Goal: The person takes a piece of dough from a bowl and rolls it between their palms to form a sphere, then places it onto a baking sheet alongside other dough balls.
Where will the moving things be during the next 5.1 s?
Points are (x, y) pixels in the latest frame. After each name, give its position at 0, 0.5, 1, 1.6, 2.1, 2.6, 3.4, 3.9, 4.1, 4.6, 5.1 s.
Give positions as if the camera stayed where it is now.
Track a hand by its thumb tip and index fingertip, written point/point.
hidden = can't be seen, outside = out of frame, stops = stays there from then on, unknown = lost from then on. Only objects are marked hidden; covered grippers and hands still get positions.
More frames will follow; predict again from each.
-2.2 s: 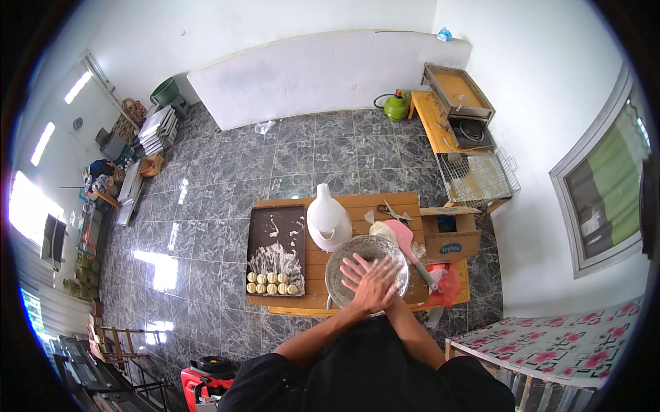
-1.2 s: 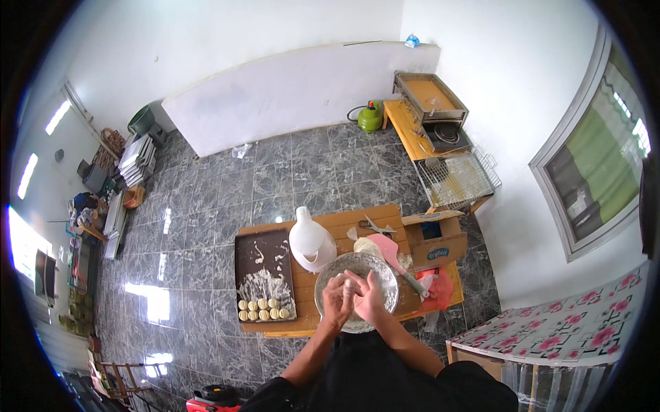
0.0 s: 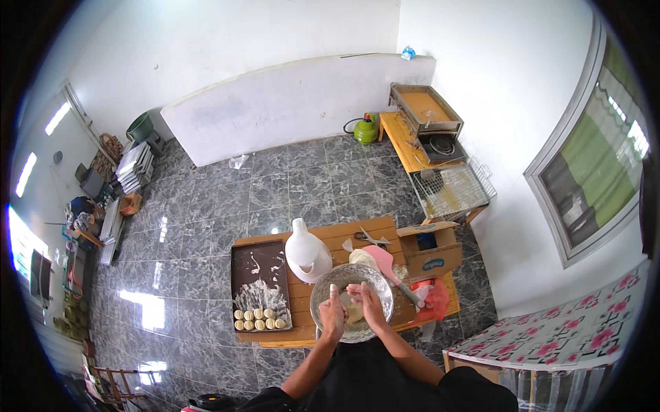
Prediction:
left hand: (334, 288)/(343, 306) (337, 291)/(351, 292) (357, 297)/(360, 281) (354, 287)/(359, 280) (347, 289)/(357, 281) (346, 286)/(360, 288) (333, 287)/(347, 292) (365, 297)/(367, 300) (367, 303)/(370, 297) (353, 292)/(346, 286) (351, 290)/(348, 285)
right hand: (364, 285)/(350, 286) (371, 287)/(364, 300) (369, 275)/(353, 268) (361, 282)/(343, 279) (352, 284)/(355, 266) (360, 286)/(344, 284) (348, 293)/(344, 289) (347, 302)/(340, 287) (356, 288)/(335, 284) (358, 286)/(346, 286) (356, 290)/(340, 289)

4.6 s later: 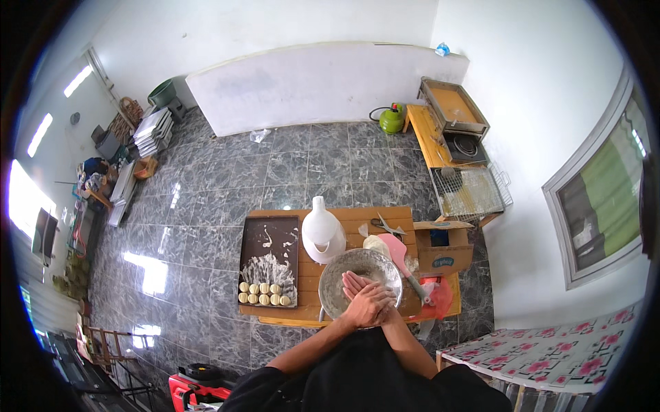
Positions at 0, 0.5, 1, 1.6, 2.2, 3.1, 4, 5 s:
small dough ball: hidden hidden hidden hidden hidden (354, 275) (368, 287) hidden
left hand: (363, 278)/(357, 270) (361, 275)/(360, 270) (377, 286)/(380, 274) (374, 291)/(376, 282) (361, 270)/(365, 261) (331, 253)/(335, 219) (362, 281)/(357, 228) (387, 288)/(387, 242)
right hand: (369, 272)/(357, 271) (366, 276)/(351, 273) (369, 268)/(346, 267) (368, 271)/(346, 271) (369, 261)/(347, 258) (372, 262)/(351, 228) (387, 257)/(365, 232) (418, 263)/(392, 229)

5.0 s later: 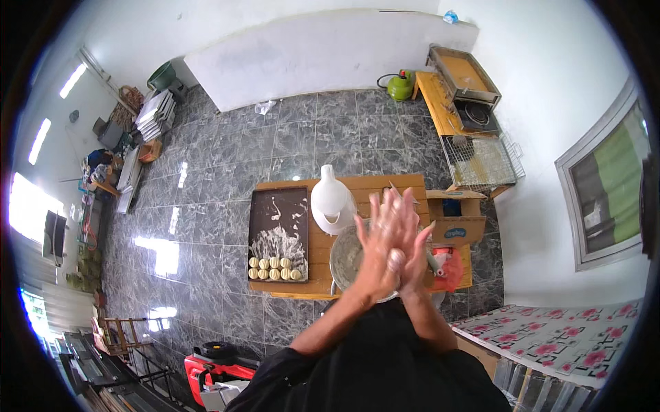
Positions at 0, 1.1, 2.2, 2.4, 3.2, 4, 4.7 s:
small dough ball: hidden (384, 259) (384, 253) (384, 252) (375, 234) hidden hidden
left hand: (402, 260)/(402, 210) (384, 251)/(381, 197) (389, 241)/(394, 202) (364, 232)/(376, 204) (344, 205)/(385, 200) (409, 243)/(417, 207) (410, 239)/(408, 208)
right hand: (435, 233)/(406, 195) (422, 233)/(395, 194) (428, 226)/(401, 195) (405, 228)/(383, 203) (407, 211)/(378, 198) (386, 229)/(368, 204) (396, 213)/(366, 200)

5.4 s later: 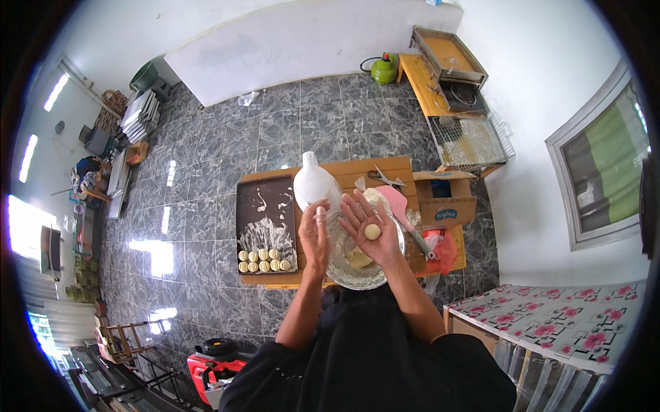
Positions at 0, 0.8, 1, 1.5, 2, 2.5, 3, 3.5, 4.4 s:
metal fork: hidden hidden hidden (298, 224) (366, 239) stops
left hand: (319, 211)/(325, 203) (321, 261)/(318, 262) (318, 263)/(314, 262) (291, 256)/(291, 241) (354, 263)/(362, 244) stops
right hand: (382, 201)/(356, 192) (388, 203)/(362, 194) (393, 203)/(368, 192) (394, 201)/(370, 191) (393, 196)/(368, 185) unknown

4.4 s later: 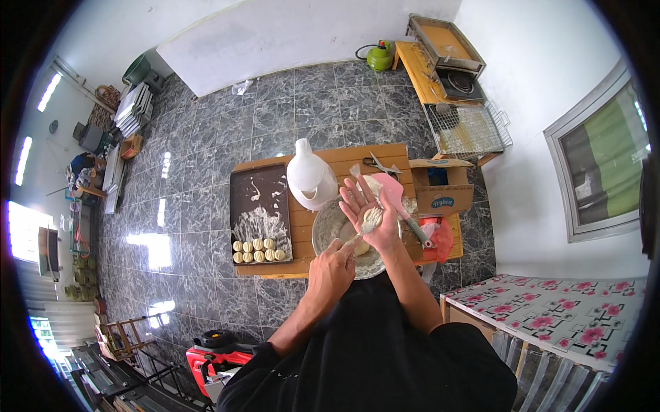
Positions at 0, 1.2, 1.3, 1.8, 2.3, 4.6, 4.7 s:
small dough ball: hidden hidden (372, 219) (373, 219) (375, 218) (279, 240) (280, 239)
metal fork: (360, 233) (359, 234) (360, 234) (360, 234) (336, 208) (318, 262) (318, 262)

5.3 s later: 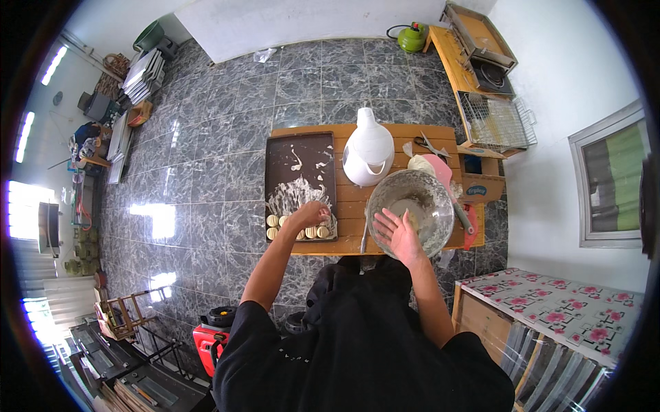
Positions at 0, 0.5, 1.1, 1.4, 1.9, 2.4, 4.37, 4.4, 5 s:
large lump of dough: (409, 222) (409, 222) (407, 222) (406, 225) (398, 217) (402, 223) (399, 227) (400, 227) (409, 204)
left hand: (327, 218)/(327, 214) (324, 211)/(322, 207) (410, 232)/(414, 216) (406, 235)/(406, 225) (399, 231)/(396, 214) (400, 233)/(400, 219) (402, 237)/(386, 233) (403, 235)/(388, 231) (404, 209)/(397, 189)
right hand: (410, 211)/(383, 210) (428, 212)/(417, 208) (442, 217)/(447, 212) (436, 218)/(440, 213) (433, 217)/(437, 212) (432, 216)/(434, 211) (434, 219)/(438, 212) stops

